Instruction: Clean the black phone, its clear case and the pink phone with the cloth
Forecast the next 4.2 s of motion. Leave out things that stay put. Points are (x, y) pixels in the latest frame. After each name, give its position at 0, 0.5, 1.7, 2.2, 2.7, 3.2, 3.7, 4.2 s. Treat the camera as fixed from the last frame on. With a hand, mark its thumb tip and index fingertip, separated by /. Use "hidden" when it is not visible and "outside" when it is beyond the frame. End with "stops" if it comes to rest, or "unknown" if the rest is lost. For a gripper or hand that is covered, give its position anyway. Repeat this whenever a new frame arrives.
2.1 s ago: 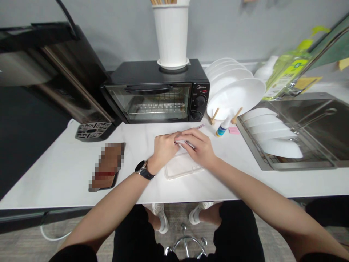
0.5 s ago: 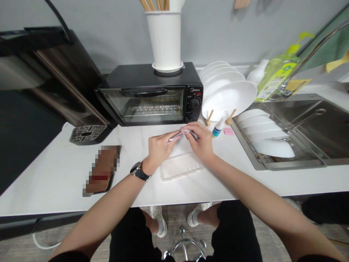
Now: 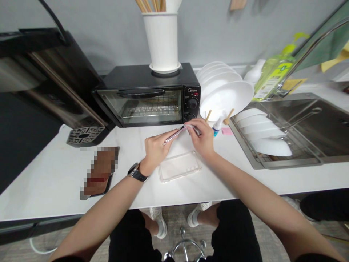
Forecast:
small grey cloth: (191, 129) (181, 143) (185, 136) (187, 135) (197, 125) (179, 147) (197, 125) (177, 149)
left hand: (176, 137)/(178, 131) (172, 139)/(177, 138) (175, 138)/(178, 134) (176, 138)/(179, 134) (177, 138)/(179, 132) (171, 141)/(177, 141) (178, 138)/(179, 132) (172, 142)/(180, 141)
right hand: (187, 126)/(184, 126) (177, 140)/(172, 139) (181, 133)/(177, 133) (182, 132)/(179, 132) (192, 122)/(189, 122) (175, 145)/(168, 144) (193, 121)/(190, 121) (173, 146)/(166, 145)

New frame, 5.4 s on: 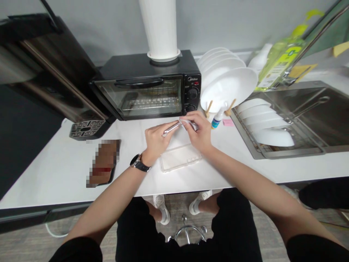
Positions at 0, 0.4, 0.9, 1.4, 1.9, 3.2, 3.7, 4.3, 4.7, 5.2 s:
small grey cloth: (188, 123) (193, 117) (191, 121) (182, 131) (190, 124) (188, 123) (189, 123) (178, 137) (186, 126) (178, 143)
left hand: (175, 128)/(177, 125) (170, 124)/(165, 123) (176, 127)/(177, 120) (171, 129)/(178, 123) (175, 126)/(179, 120) (176, 126)/(178, 120) (178, 128)/(180, 123) (170, 130)/(179, 124) (174, 127)/(177, 121) (172, 133)/(181, 124)
right hand: (183, 121)/(179, 120) (188, 111)/(186, 113) (187, 114)/(185, 115) (177, 130)/(172, 128) (184, 124)/(181, 122) (184, 122)/(181, 120) (185, 120)/(182, 120) (175, 135)/(168, 135) (182, 124)/(178, 123) (173, 142)/(165, 142)

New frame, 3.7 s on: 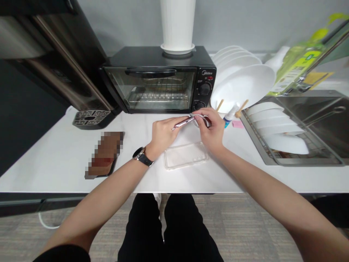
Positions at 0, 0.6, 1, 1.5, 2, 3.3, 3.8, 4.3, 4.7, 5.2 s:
small grey cloth: (199, 119) (187, 132) (195, 122) (186, 139) (197, 121) (200, 120) (198, 123) (191, 129) (194, 126) (188, 134)
left hand: (186, 124)/(189, 119) (177, 126)/(187, 120) (182, 123)/(185, 117) (179, 129)/(190, 120) (182, 123)/(185, 116) (184, 125)/(189, 118) (183, 125)/(187, 119) (178, 125)/(186, 119) (180, 124)/(185, 118) (176, 127)/(188, 119)
right hand: (196, 115)/(192, 115) (184, 129)/(176, 129) (193, 119)/(188, 117) (182, 137)/(173, 135) (195, 120)/(189, 117) (196, 116)/(191, 115) (195, 121)/(190, 119) (188, 128)/(181, 126) (190, 124)/(185, 122) (184, 133)/(177, 131)

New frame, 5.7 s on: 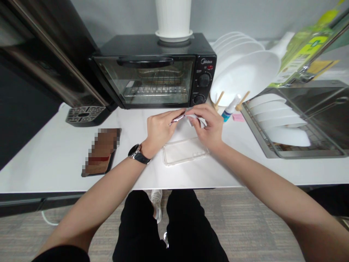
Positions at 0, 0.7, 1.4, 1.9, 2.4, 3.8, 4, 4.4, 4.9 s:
pink phone: (182, 116) (182, 114) (185, 118) (184, 115) (184, 117) (193, 114) (188, 116) (189, 116) (186, 121)
small grey cloth: (194, 119) (196, 116) (186, 131) (198, 115) (195, 121) (215, 111) (207, 115) (210, 103) (197, 114)
left hand: (178, 118)/(185, 110) (179, 117)/(184, 109) (177, 122)/(189, 112) (179, 118)/(185, 110) (178, 119)/(187, 112) (182, 115)/(185, 120) (181, 112)/(185, 113) (186, 120)/(189, 115) (187, 124)/(192, 120)
right hand: (190, 117)/(184, 115) (192, 114)/(187, 112) (182, 130)/(174, 128) (193, 113)/(188, 112) (190, 119)/(184, 117) (212, 98)/(211, 97) (204, 104)/(202, 109) (204, 101)/(209, 93) (199, 116)/(192, 111)

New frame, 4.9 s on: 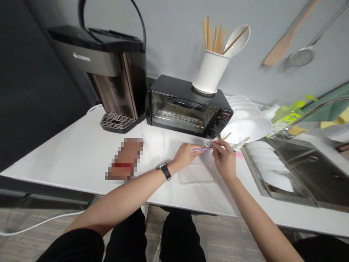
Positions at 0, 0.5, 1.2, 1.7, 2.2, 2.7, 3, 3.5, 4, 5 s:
small grey cloth: (213, 146) (199, 149) (196, 149) (215, 146) (197, 149) (215, 145) (196, 149) (218, 146) (197, 149) (210, 146)
left hand: (203, 152)/(207, 149) (200, 152)/(201, 155) (198, 152)/(201, 157) (204, 152)/(206, 149) (199, 152)/(199, 157) (203, 152)/(204, 150) (198, 154)/(203, 154) (202, 152)/(204, 150) stops
right hand: (215, 148)/(209, 143) (207, 154)/(197, 147) (200, 157)/(192, 151) (218, 149)/(211, 143) (204, 154)/(196, 149) (217, 148)/(211, 144) (199, 155)/(193, 152) (220, 146)/(215, 142) (203, 154)/(197, 151) (215, 150)/(208, 146)

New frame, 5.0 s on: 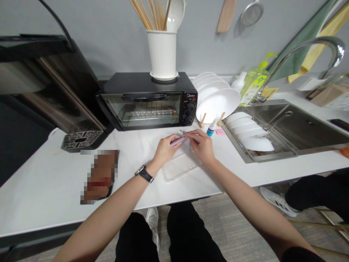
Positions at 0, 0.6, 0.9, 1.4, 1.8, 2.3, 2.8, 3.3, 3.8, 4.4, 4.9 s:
pink phone: (181, 140) (184, 138) (182, 139) (184, 137) (180, 140) (184, 137) (183, 139) (185, 137) (181, 139) (176, 136) (171, 135)
small grey cloth: (185, 135) (170, 142) (188, 135) (171, 141) (187, 139) (171, 140) (193, 135) (171, 141) (192, 133) (192, 133) (187, 133)
left hand: (181, 143)/(182, 141) (177, 144)/(182, 143) (181, 143)/(182, 140) (177, 144)/(181, 143) (181, 143)/(182, 141) (178, 144)/(181, 143) (181, 143)/(182, 140) (176, 146)/(182, 144) (181, 143)/(181, 139) (177, 137)/(171, 133) (174, 136)/(174, 131)
right hand: (190, 137)/(182, 135) (176, 147)/(168, 147) (192, 136)/(184, 134) (179, 145)/(172, 143) (191, 137)/(183, 134) (180, 145)/(172, 143) (196, 134)/(188, 131) (176, 148)/(168, 147) (197, 133)/(187, 130) (195, 133)/(187, 128) (190, 130)/(185, 125)

